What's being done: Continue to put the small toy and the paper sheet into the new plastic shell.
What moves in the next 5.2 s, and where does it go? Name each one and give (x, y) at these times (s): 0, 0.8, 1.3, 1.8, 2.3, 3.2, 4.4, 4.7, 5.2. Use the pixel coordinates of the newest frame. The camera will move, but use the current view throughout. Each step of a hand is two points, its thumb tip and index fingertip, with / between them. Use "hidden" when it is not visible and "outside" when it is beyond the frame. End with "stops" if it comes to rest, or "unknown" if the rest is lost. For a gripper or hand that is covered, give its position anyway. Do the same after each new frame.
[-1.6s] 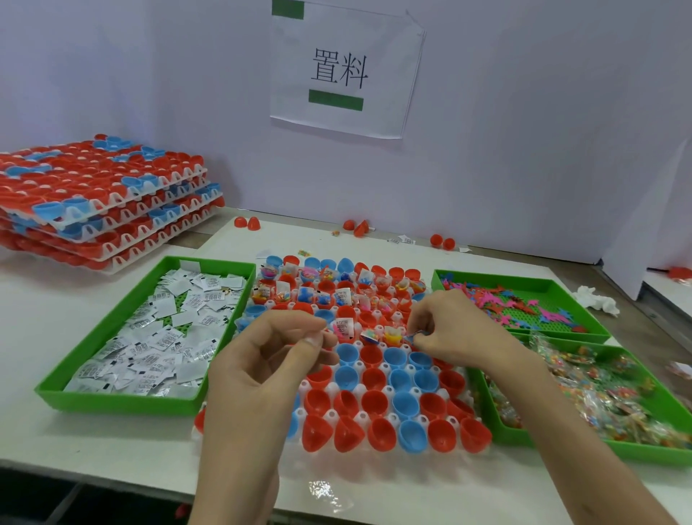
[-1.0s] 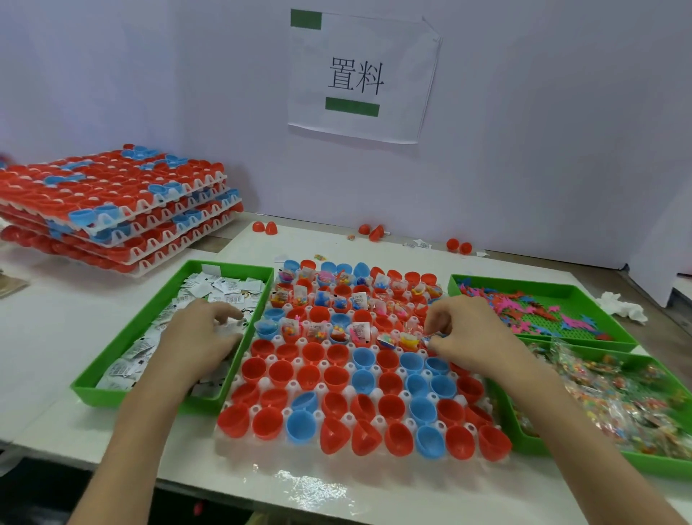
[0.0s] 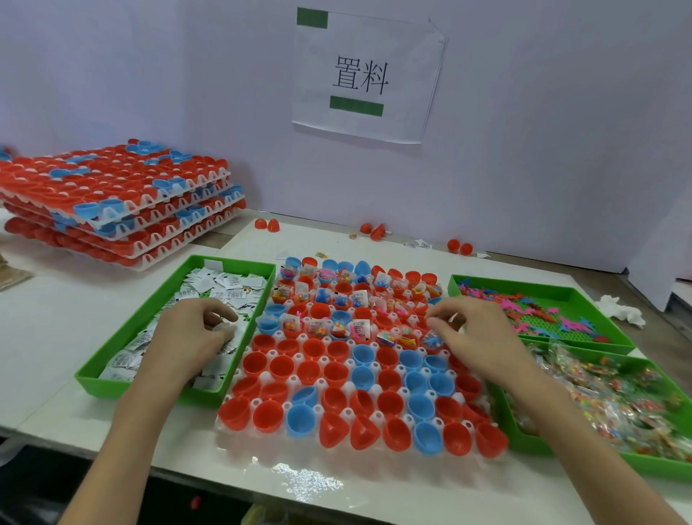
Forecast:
white paper slip: hidden hidden (212, 306) (205, 298) (396, 343) (380, 344) (379, 331) (376, 330) (373, 332)
small blue plastic toy: hidden hidden hidden (428, 355) (412, 332) hidden hidden hidden hidden
clear packet of colorful pieces: hidden hidden hidden hidden hidden hidden hidden (509, 346) (391, 373)
left hand: (233, 329)/(240, 322) (225, 318)/(235, 309) (222, 306)/(229, 296) (219, 300)/(220, 285) (432, 373)/(409, 331) (416, 358)/(396, 332) (392, 349)/(387, 327) (423, 349)/(383, 326) (405, 343)/(382, 336)
right hand: (427, 320)/(422, 321) (500, 313)/(502, 306) (486, 277)/(486, 274) (430, 366)/(424, 347) (423, 353)/(415, 330) (400, 352)/(383, 330) (495, 370)/(497, 366) (506, 356)/(517, 335) (395, 370)/(406, 345)

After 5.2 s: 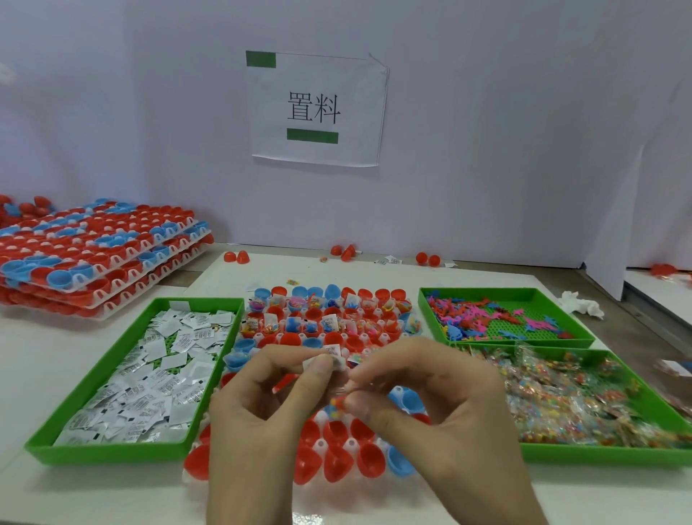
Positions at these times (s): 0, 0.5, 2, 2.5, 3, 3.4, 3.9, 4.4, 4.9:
white paper slip: (322, 364) (339, 367) (354, 381) (348, 390) (339, 394) (337, 394) (452, 351) hidden hidden
clear packet of colorful pieces: (337, 405) (344, 388) (339, 411) (336, 409) (338, 406) (339, 406) (461, 361) (424, 354) hidden
left hand: (352, 372)/(333, 365) (354, 382)/(343, 361) (340, 397)/(355, 369) (332, 388)/(358, 367) (339, 396)/(345, 381) (337, 391)/(339, 375) (211, 369)/(224, 361) (194, 383)/(193, 366) (194, 382)/(192, 372)
right hand: (343, 400)/(348, 375) (350, 380)/(351, 358) (342, 391)/(348, 371) (341, 400)/(342, 375) (340, 381)/(338, 372) (337, 387)/(345, 373) (449, 353)/(460, 337) (415, 357)/(412, 342) (413, 360)/(407, 343)

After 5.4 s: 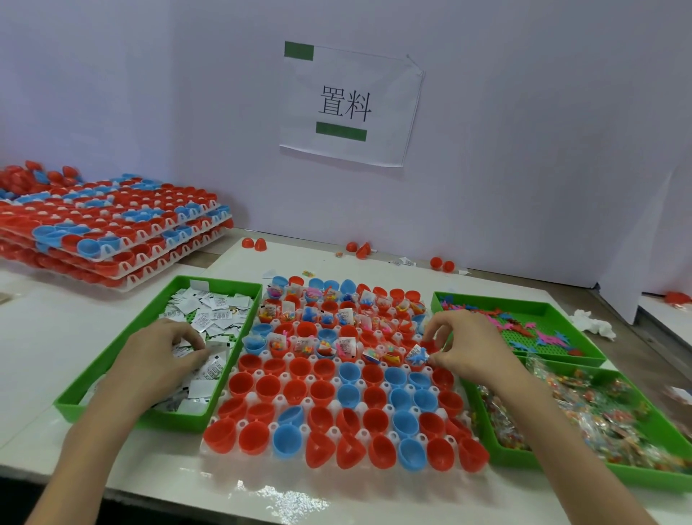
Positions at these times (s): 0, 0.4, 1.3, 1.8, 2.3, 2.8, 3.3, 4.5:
white paper slip: (214, 347) (215, 347) (215, 347) (207, 321) (199, 327) (201, 331) (172, 325) (413, 365)
left hand: (218, 354)/(207, 357) (225, 352)/(208, 358) (221, 352)/(205, 358) (199, 329)/(195, 333) (188, 336)/(190, 332) (200, 336)/(200, 339) (175, 317)/(180, 335) (407, 362)/(434, 379)
right hand: (425, 360)/(420, 346) (431, 359)/(419, 351) (456, 320)/(452, 319) (477, 337)/(478, 337) (479, 335)/(479, 329) (486, 333)/(480, 327) (518, 315)/(505, 307) (443, 365)/(463, 348)

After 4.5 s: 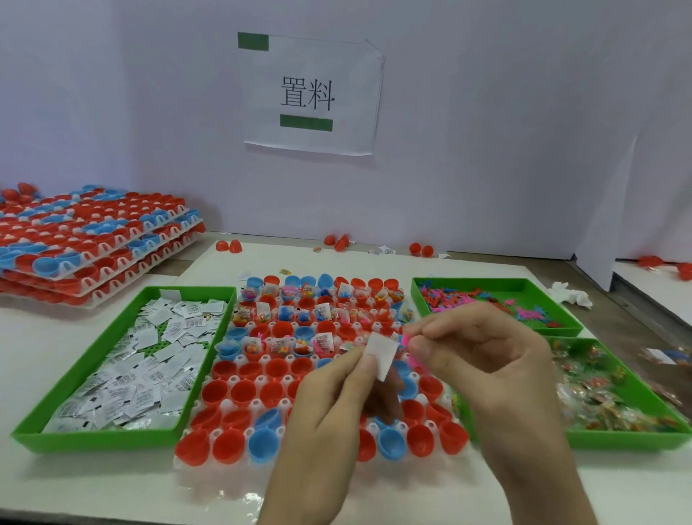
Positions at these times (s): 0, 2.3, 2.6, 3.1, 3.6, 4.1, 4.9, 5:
white paper slip: (379, 355) (379, 374) (371, 367) (363, 364) (387, 380) (373, 378) (365, 369) (365, 369)
small pink plastic toy: (408, 341) (381, 367) (375, 360) (367, 357) (390, 374) (375, 372) (359, 360) (361, 360)
clear packet of colorful pieces: hidden hidden hidden (470, 353) (424, 326) (369, 350) (354, 350) (353, 350)
left hand: (372, 353)/(402, 367) (378, 364)/(414, 395) (365, 361)/(395, 393) (359, 355)/(392, 381) (389, 366)/(412, 413) (370, 359)/(394, 398) (373, 359)/(363, 391) (369, 369)/(363, 388)
right hand: (403, 353)/(423, 334) (401, 326)/(375, 317) (466, 381)/(466, 359) (484, 354)/(466, 343) (412, 336)/(421, 305) (381, 337)/(355, 335) (365, 360)/(357, 334) (368, 360)/(359, 334)

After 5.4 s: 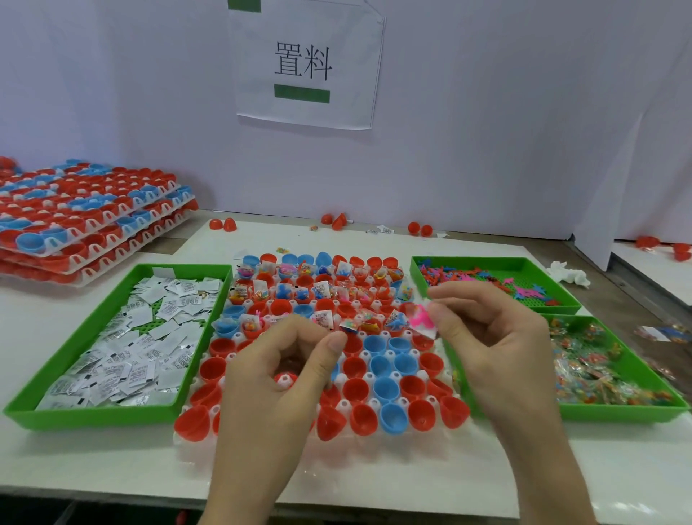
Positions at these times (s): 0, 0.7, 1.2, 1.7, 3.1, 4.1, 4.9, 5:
white paper slip: (424, 322) (432, 354) (435, 353) hidden (431, 363) stops
small pink plastic toy: (422, 318) (429, 354) (434, 351) (432, 365) stops
clear packet of colorful pieces: (416, 311) (438, 364) (446, 367) hidden (440, 371) stops
white paper slip with barcode: hidden hidden hidden hidden hidden (145, 310) (313, 326) (323, 321)
small dark blue plastic toy: hidden hidden hidden hidden hidden hidden (425, 288) (408, 308)
left hand: (349, 331)/(343, 357) (314, 325)/(320, 345) (311, 324)/(317, 348) (310, 325)/(315, 349) (164, 338)/(182, 320) (143, 299)/(138, 286) (305, 304)/(302, 296) (316, 299)/(314, 292)
right hand: (423, 309)/(427, 297) (430, 347)/(427, 339) (435, 344)/(432, 336) (426, 362)/(424, 358) (438, 293)/(442, 291) (473, 260)/(476, 260) (409, 306)/(415, 293) (380, 330)/(400, 315)

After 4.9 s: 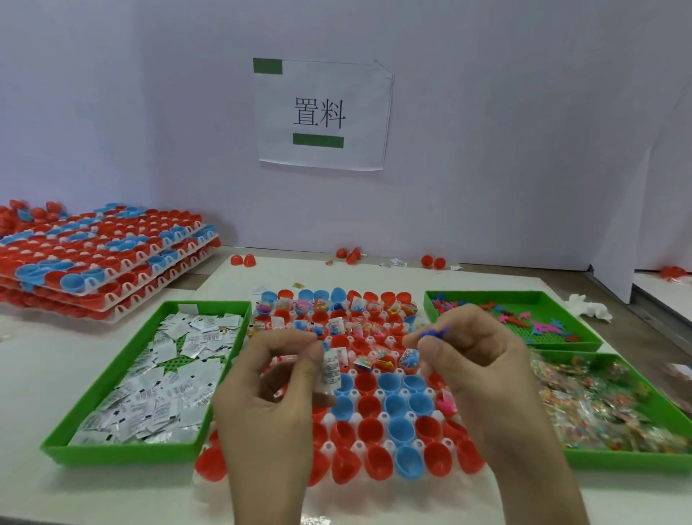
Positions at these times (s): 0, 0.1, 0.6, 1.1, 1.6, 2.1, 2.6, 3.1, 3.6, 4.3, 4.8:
white paper slip with barcode: (329, 370) (338, 366) (348, 355) (357, 353) (350, 361) (363, 372) (355, 371) (359, 371) (381, 373) (386, 385) (383, 384)
small dark blue plastic toy: (434, 334) (419, 354) (388, 359) (363, 359) (359, 357) (369, 374) (361, 376) (363, 375) (386, 376) (391, 390) (391, 397)
clear packet of colorful pieces: hidden hidden hidden hidden hidden hidden hidden (483, 386) (490, 338) (380, 366) (377, 371)
left hand: (321, 349)/(318, 341) (331, 344)/(329, 338) (338, 332)/(336, 327) (353, 344)/(344, 332) (367, 374)/(351, 340) (367, 374)/(354, 343) (355, 372)/(342, 346) (360, 374)/(348, 346) (386, 378)/(368, 343) (388, 388)/(369, 357) (404, 395)/(377, 363)
right hand: (419, 352)/(425, 338) (392, 376)/(411, 360) (370, 374)/(367, 359) (363, 371)/(369, 354) (359, 373)/(364, 365) (478, 380)/(478, 376) (474, 396)/(473, 381) (489, 389)/(480, 377) (488, 338)/(499, 323) (400, 369)/(390, 354) (381, 378)/(380, 365)

